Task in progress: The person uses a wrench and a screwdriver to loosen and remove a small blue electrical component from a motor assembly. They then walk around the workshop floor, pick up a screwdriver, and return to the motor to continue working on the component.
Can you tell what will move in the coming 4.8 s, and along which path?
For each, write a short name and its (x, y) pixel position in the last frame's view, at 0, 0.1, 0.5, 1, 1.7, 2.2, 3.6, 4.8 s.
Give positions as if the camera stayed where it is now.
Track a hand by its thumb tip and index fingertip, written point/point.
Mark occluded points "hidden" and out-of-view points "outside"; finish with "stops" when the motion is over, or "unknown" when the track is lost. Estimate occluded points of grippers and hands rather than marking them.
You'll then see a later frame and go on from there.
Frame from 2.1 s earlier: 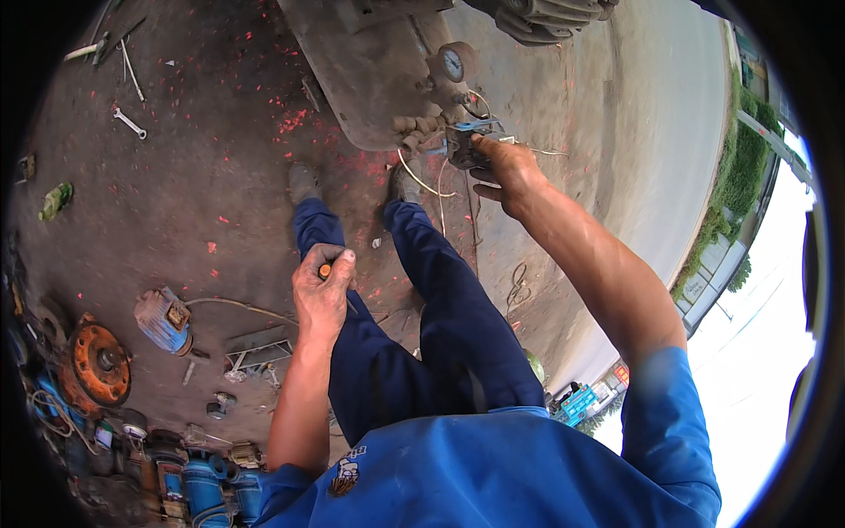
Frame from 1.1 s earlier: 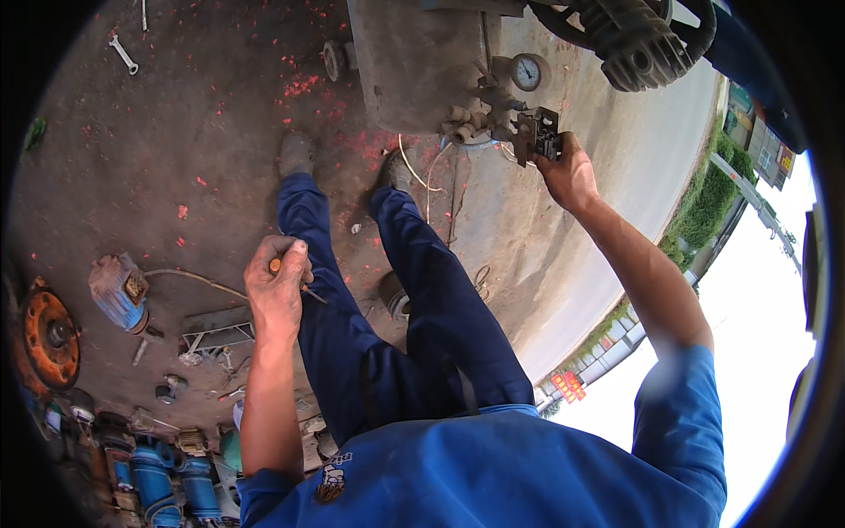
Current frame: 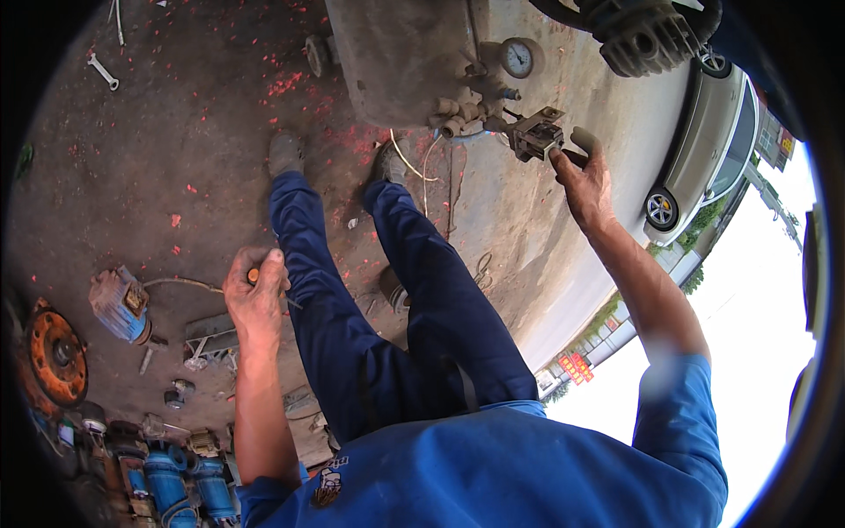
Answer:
blue and black pressure switch: (536, 135) (536, 136) (524, 146) (533, 158) (541, 134) (522, 154) (545, 214) (557, 232)
long screwdriver with orange and black handle: (267, 286) (272, 283) (269, 283) (264, 269) (246, 250) (258, 246) (406, 214) (473, 208)
left hand: (277, 254)/(278, 259) (280, 251)/(281, 257) (277, 250)/(278, 258) (271, 240)/(272, 247) (247, 228)/(249, 235) (262, 223)/(262, 229) (426, 202)/(424, 200) (485, 205)/(477, 193)
right hand: (554, 154)/(565, 135) (553, 138)/(554, 149) (549, 165)/(527, 144) (542, 147)/(548, 155) (555, 161)/(562, 131) (542, 162)/(523, 130) (568, 213)/(540, 186) (582, 242)/(559, 216)

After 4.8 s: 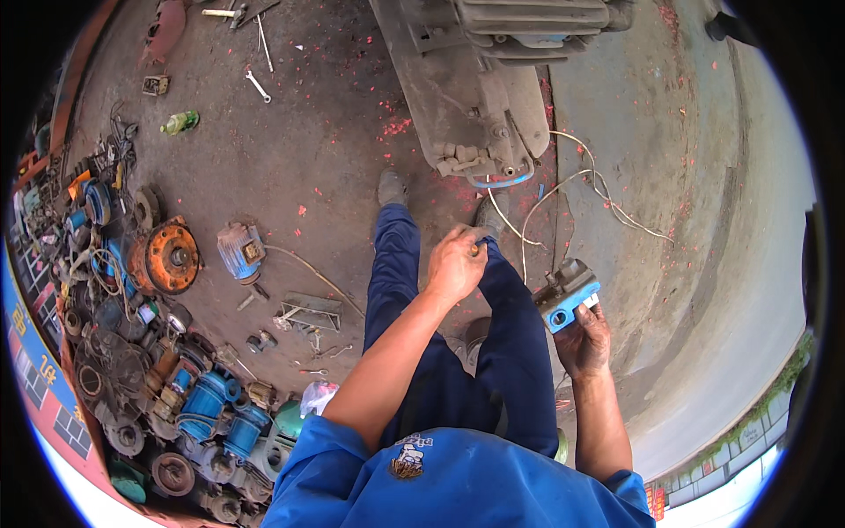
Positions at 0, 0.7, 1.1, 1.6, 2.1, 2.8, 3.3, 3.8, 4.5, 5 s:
blue and black pressure switch: (566, 294) (380, 352) (334, 372) (355, 351) (343, 341) (342, 334) stops
long screwdriver with orange and black handle: (475, 249) (364, 363) (354, 409) (462, 400) (482, 375) (392, 410) (362, 400) (381, 423) (366, 381) (319, 377)
left hand: (487, 248)/(486, 236) (366, 374)/(373, 343) (341, 404)/(349, 394) (463, 402)/(462, 398) (482, 377)/(484, 375) (396, 416)/(393, 414) (375, 416)/(376, 415) (383, 427)/(394, 436) (382, 404)/(379, 400) (337, 399)/(336, 392)
right hand: (579, 308)/(570, 275) (370, 365)/(382, 334) (328, 377)/(332, 361) (354, 355)/(352, 342) (343, 344)/(333, 336) (361, 362)/(360, 351) (340, 408)/(345, 397) (509, 330)/(524, 313) (596, 331)/(601, 323) (578, 385)/(579, 378)

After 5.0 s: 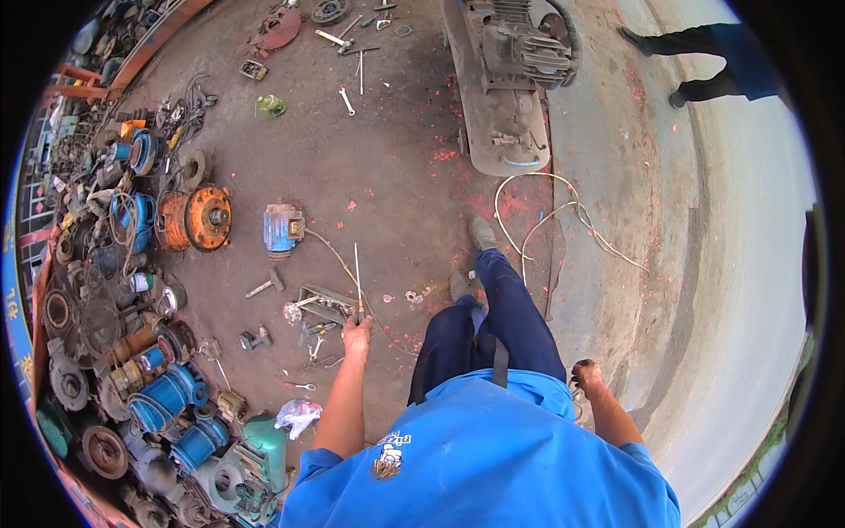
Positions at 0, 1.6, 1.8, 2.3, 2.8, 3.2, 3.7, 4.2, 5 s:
long screwdriver with orange and black handle: (359, 293) (462, 410) (443, 396) (435, 406) (436, 394) (415, 406) (385, 434) (384, 414) (345, 306)
left hand: (370, 318)/(367, 317) (471, 414)/(485, 416) (456, 404)/(473, 408) (446, 411)/(470, 409) (450, 404)/(463, 404) (428, 412)/(435, 416) (391, 433)/(396, 434) (396, 425)/(401, 426) (344, 332)/(340, 332)
right hand: (576, 368)/(576, 364) (601, 219)/(599, 218) (593, 210)/(591, 207) (594, 218)/(591, 214) (586, 226)/(584, 221) (553, 256)/(553, 249) (459, 330)/(467, 316) (503, 294)/(507, 286) (570, 393)/(568, 390)

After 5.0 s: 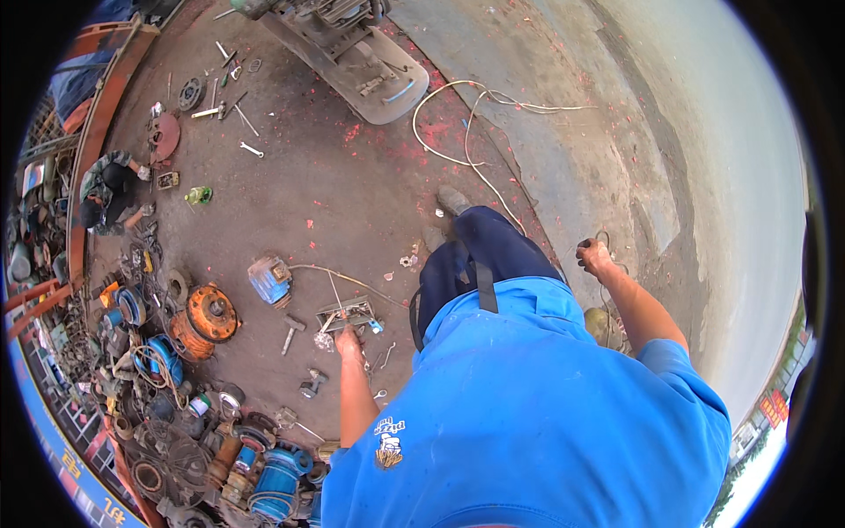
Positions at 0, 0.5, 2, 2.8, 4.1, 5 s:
long screwdriver with orange and black handle: (338, 304) (385, 242) (286, 181) (512, 99) (501, 64) (300, 88)
left hand: (350, 324)/(349, 327) (382, 261)/(378, 267) (288, 197)/(288, 201) outside/(317, 1) outside unknown
right hand: (578, 251)/(576, 250) (554, 294)/(554, 296) (495, 258)/(498, 262) (513, 108)/(513, 116) (504, 74)/(508, 77) (312, 92)/(323, 86)

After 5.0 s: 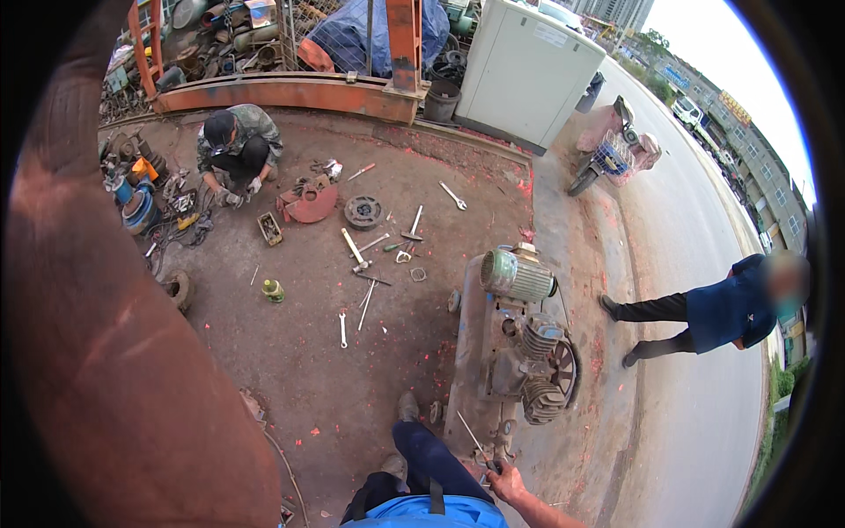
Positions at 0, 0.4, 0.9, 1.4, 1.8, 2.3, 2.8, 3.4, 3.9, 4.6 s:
long screwdriver with orange and black handle: (481, 449) (489, 379) (483, 364) (463, 354) (441, 343) (453, 348) (458, 384) (463, 368) (476, 414) (306, 507)
left hand: (339, 475)/(214, 387) (476, 257)/outside (282, 365)/(265, 368) (274, 363)/(274, 371) (275, 406)/(274, 411) (276, 398)/(277, 403) (264, 389)/(263, 393) (273, 393)/(273, 396) (277, 351)/(272, 356) (336, 298)/(334, 296)
right hand: (488, 472)/(491, 465) (501, 393)/(503, 388) (489, 377)/(493, 378) (467, 362)/(471, 364) (448, 355)/(453, 358) (460, 363)/(464, 364) (464, 399)/(467, 403) (465, 380)/(468, 383) (472, 423)/(472, 428) (293, 505)/(289, 510)

